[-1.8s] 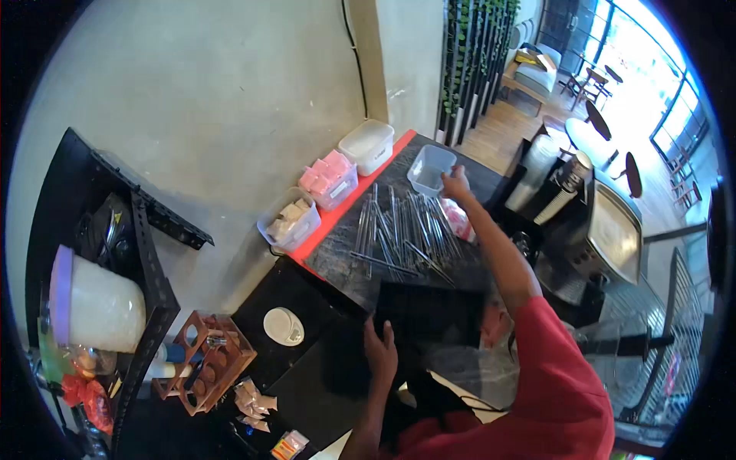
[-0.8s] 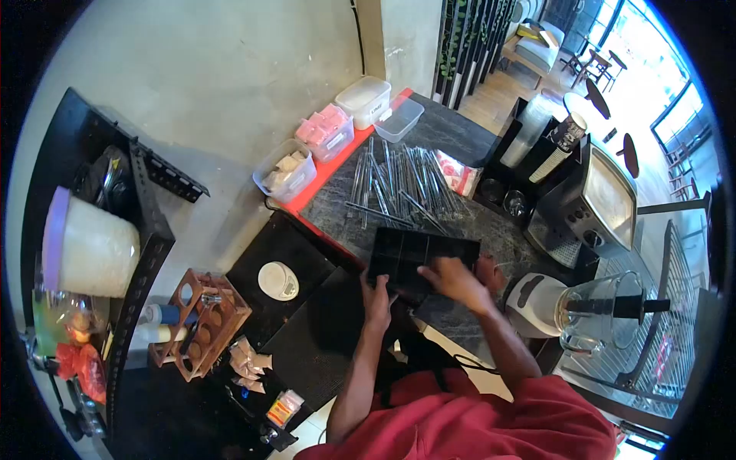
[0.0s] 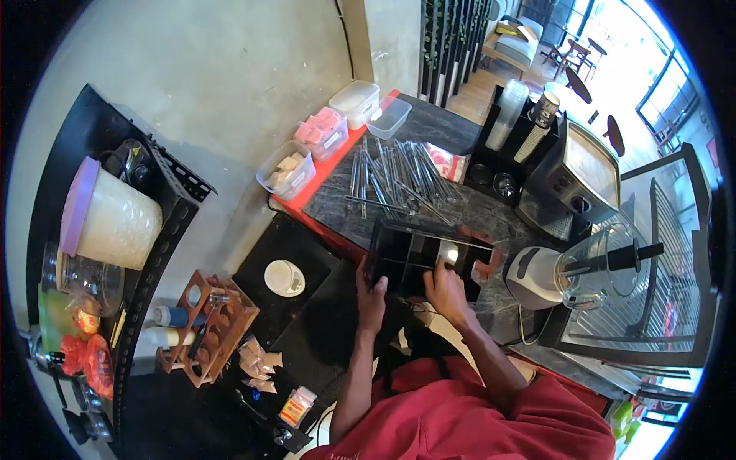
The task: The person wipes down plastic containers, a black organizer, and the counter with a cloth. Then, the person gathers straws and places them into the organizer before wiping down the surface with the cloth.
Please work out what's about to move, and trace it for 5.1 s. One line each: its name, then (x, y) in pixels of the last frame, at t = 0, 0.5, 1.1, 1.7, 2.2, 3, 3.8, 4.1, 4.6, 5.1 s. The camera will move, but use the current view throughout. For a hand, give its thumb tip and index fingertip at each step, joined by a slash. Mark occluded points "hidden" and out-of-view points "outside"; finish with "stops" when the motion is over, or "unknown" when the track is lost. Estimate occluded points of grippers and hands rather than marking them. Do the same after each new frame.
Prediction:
black compartment organizer: (428, 261) (421, 260) (428, 257) (446, 256) (432, 257) (446, 264) (446, 260) (454, 250) (451, 265) (462, 265)
reddish-brown cloth: (488, 260) (488, 260) (488, 260) (488, 260) (482, 266) (444, 246) (449, 216) (444, 263) (458, 235) (455, 297)
left hand: (386, 277)/(368, 258) (371, 259)/(366, 254) (405, 250)/(383, 226) (454, 252)/(426, 238) (412, 238)/(408, 249) (423, 245)/(422, 258) (458, 304)/(426, 254) (457, 310)/(427, 256) (461, 314)/(426, 259) (465, 320)/(433, 271)
right hand: (426, 272)/(437, 263) (452, 306)/(451, 294) (468, 266)/(465, 261) (495, 198)/(486, 198) (488, 251)/(487, 241) (456, 257)/(451, 231) (460, 237)/(453, 209) (453, 291)/(436, 266) (459, 260)/(450, 234) (473, 302)/(464, 288)

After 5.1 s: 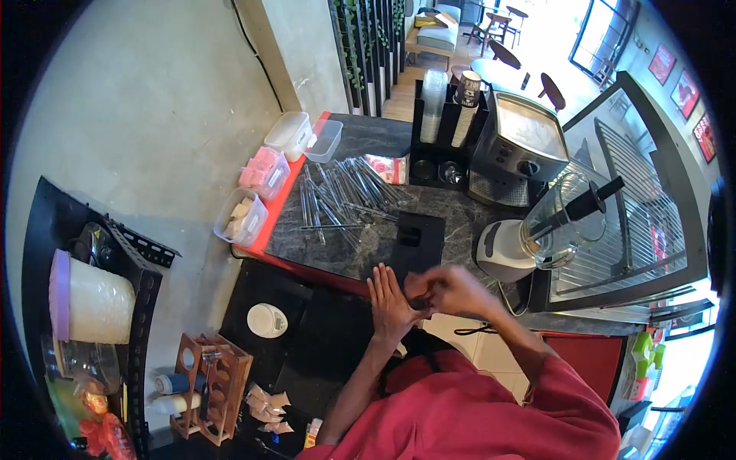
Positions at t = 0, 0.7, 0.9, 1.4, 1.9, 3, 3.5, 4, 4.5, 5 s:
black compartment organizer: (416, 255) (422, 249) (422, 249) (422, 249) (422, 249) (412, 259) (419, 257) (429, 252) (432, 245) (420, 250)
reddish-brown cloth: (419, 287) (428, 252) (434, 264) (427, 267) (416, 262) (416, 233) (414, 246) (411, 255) (478, 251) (466, 220)
left hand: (435, 307)/(388, 269) (436, 272)/(415, 239) (421, 258)/(414, 239) (395, 254)/(390, 238) (418, 271)/(401, 247) (424, 303)/(386, 266) (422, 306)/(389, 270) (429, 311)/(393, 275) (456, 265)/(426, 232) (405, 234)/(395, 220)
right hand: (435, 288)/(422, 277) (438, 242)/(428, 230) (442, 234)/(428, 227) (436, 253)/(428, 242) (422, 269)/(430, 237) (414, 248)/(408, 225) (411, 267)/(404, 245) (418, 282)/(410, 260) (491, 256)/(485, 247) (482, 218)/(476, 203)

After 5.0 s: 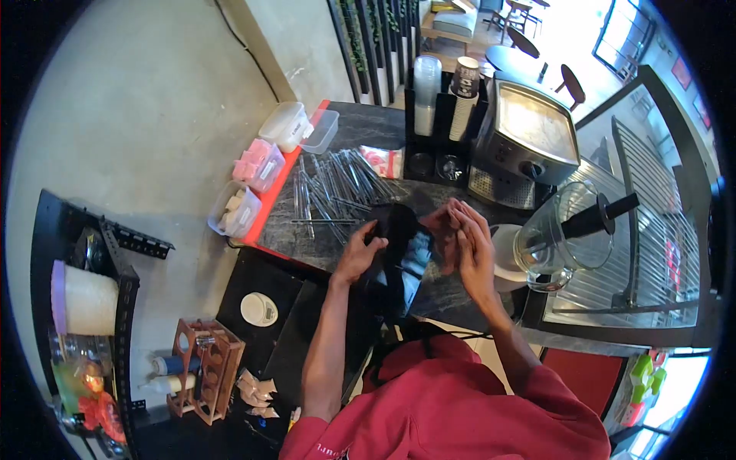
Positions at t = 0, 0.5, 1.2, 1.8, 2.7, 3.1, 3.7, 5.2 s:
black compartment organizer: (394, 261) (354, 253) (367, 236) (366, 240) (354, 251) (355, 240) (376, 238) (385, 249)
reddish-brown cloth: (444, 233) (353, 214) (348, 278) (361, 267) (343, 211) (346, 281) (399, 264) (406, 262)
left hand: (383, 240)/(376, 223) (322, 212)/(350, 221) (328, 211)/(351, 213) (337, 209)/(355, 211) (377, 290)/(330, 257) (374, 298)/(327, 264) (403, 285)/(356, 246) (419, 304)/(369, 266)
right hand: (463, 232)/(457, 214) (356, 239)/(345, 225) (364, 281)/(343, 266) (368, 258)/(353, 248) (353, 217)/(339, 195) (376, 299)/(350, 286) (426, 261)/(413, 250) (401, 296)/(385, 273)

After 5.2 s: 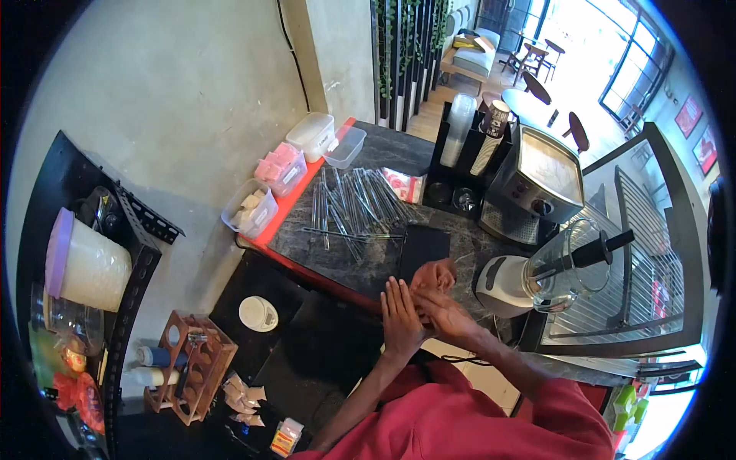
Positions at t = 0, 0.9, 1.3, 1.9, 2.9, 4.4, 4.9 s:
black compartment organizer: (422, 267) (430, 277) (428, 274) (426, 280) (445, 264) (447, 278) (459, 275)
reddish-brown cloth: (434, 282) (436, 239) (424, 320) (488, 274) (438, 253) (463, 265) (503, 289)
left hand: (441, 320)/(403, 282) (440, 332)/(401, 284) (435, 330)/(400, 285) (454, 273)/(427, 225) (441, 310)/(400, 254) (457, 305)/(428, 247) (460, 306)/(451, 245)
right hand: (426, 312)/(415, 290) (441, 249)/(433, 232) (438, 323)/(422, 311) (506, 269)/(503, 258) (427, 295)/(417, 270) (463, 272)/(459, 246) (528, 281)/(521, 261)

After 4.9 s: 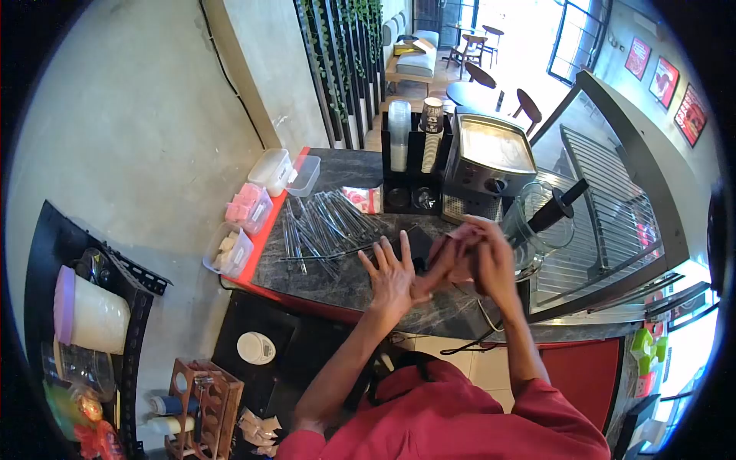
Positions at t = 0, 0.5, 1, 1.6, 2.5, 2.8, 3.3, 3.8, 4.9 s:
black compartment organizer: (412, 259) (407, 281) (409, 282) (385, 291) (401, 286) (397, 290) (410, 313) (399, 305) (398, 293)
reddish-brown cloth: (451, 260) (471, 290) (494, 277) (415, 268) (409, 281) (418, 280) (410, 335) (473, 318) (370, 307)
left hand: (423, 289)/(396, 233) (399, 274)/(405, 243) (371, 284)/(366, 260) (357, 309)/(343, 266) (378, 292)/(359, 261) (383, 303)/(368, 264) (383, 316)/(389, 277) (390, 300)/(376, 290) (386, 336)/(355, 294)
right hand: (475, 246)/(461, 229) (497, 278)/(481, 268) (511, 281)/(500, 270) (410, 289)/(416, 264) (427, 309)/(412, 288) (439, 299)/(427, 283) (435, 342)/(424, 329) (491, 315)/(487, 295) (370, 320)/(371, 308)

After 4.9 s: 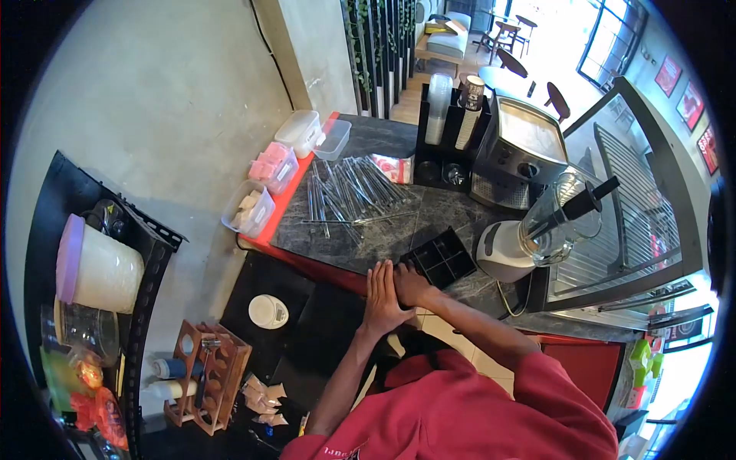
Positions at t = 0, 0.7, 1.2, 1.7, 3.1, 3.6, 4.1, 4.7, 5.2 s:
black compartment organizer: (432, 266) (435, 267) (432, 269) (429, 270) (418, 233) (419, 228) (404, 158) (363, 117) (359, 110)
reddish-brown cloth: (405, 276) (418, 280) (443, 284) (488, 240) (458, 260) stops
left hand: (414, 308)/(390, 262) (416, 310)/(394, 264) (419, 310)/(399, 265) (397, 303)/(386, 270) (401, 279)/(389, 272) (396, 193)/(395, 183) (362, 140)/(360, 137) (322, 114)/(322, 116) (330, 121)/(327, 122)
right hand: (397, 291)/(399, 280) (433, 268)/(424, 261) (461, 274)/(455, 272) (504, 251)/(504, 239) (450, 210)/(448, 205) (448, 244)/(453, 230) (446, 168)/(447, 164) (379, 96)/(379, 96) (372, 84)/(372, 83)

